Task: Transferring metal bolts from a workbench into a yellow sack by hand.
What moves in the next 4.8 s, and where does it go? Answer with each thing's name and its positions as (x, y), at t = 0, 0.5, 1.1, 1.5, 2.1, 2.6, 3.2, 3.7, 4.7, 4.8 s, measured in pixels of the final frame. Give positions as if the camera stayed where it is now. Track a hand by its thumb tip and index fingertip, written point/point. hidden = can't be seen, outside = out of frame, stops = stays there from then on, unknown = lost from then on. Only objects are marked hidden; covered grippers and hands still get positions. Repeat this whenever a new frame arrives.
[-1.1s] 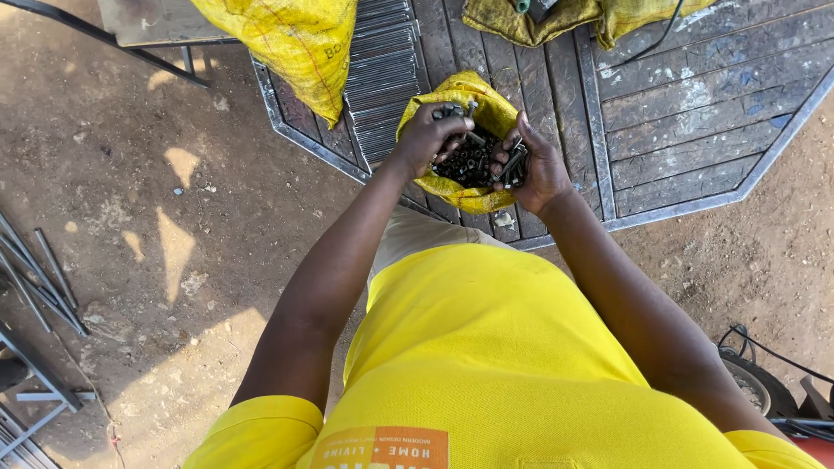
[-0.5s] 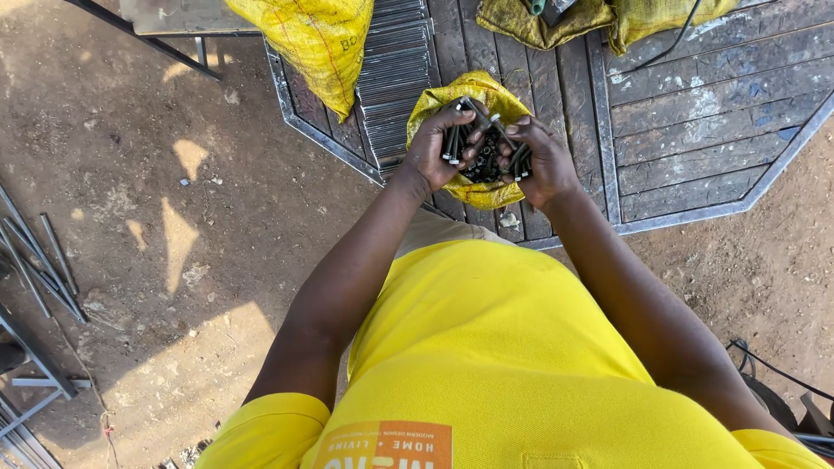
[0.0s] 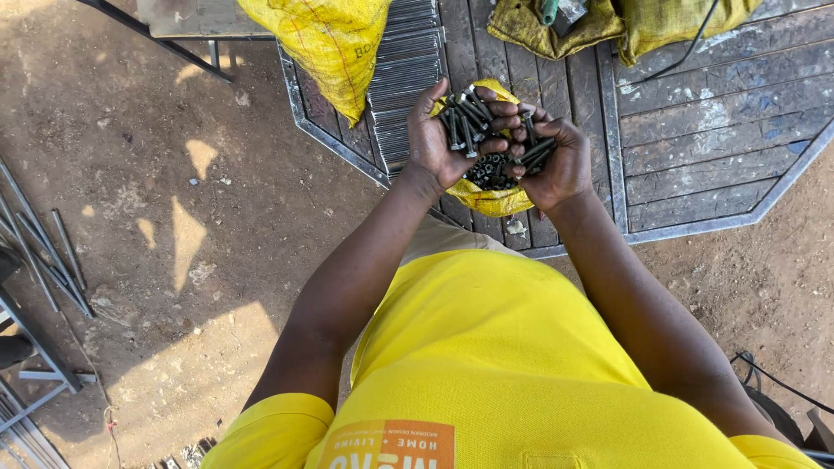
handful of dark metal bolts: (487, 133) (494, 35) outside outside outside stops
left hand: (443, 80)/(493, 96) outside outside outside (420, 13)/(441, 14) (357, 143)/(372, 135) (157, 136)/(171, 138) (74, 33)/(88, 33) outside outside
right hand: (536, 133)/(524, 112) outside outside outside (488, 9)/(472, 15) (452, 165)/(438, 159) (205, 118)/(209, 119) (190, 35)/(199, 39) outside outside

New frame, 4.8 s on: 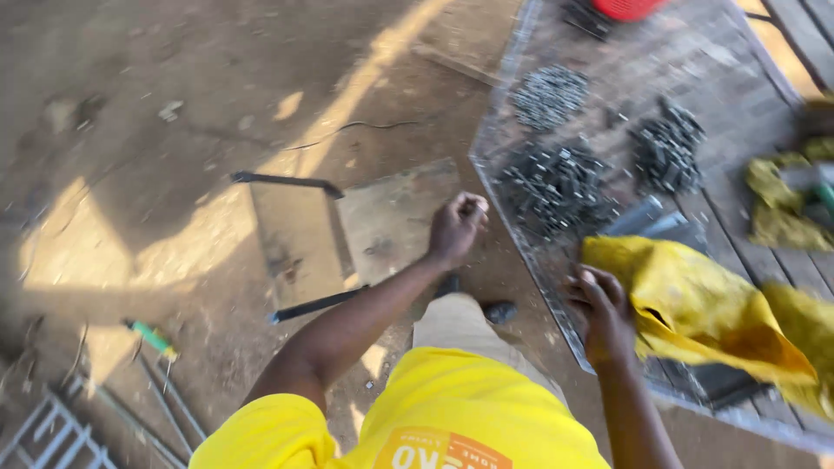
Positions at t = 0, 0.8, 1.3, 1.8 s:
left hand: (483, 204)/(486, 205) (539, 88)/(528, 60) (534, 89)/(530, 63) (523, 79)/(526, 62)
right hand: (584, 273)/(581, 267) (586, 218)/(585, 209) (599, 192)/(601, 184) (577, 168)/(581, 169)

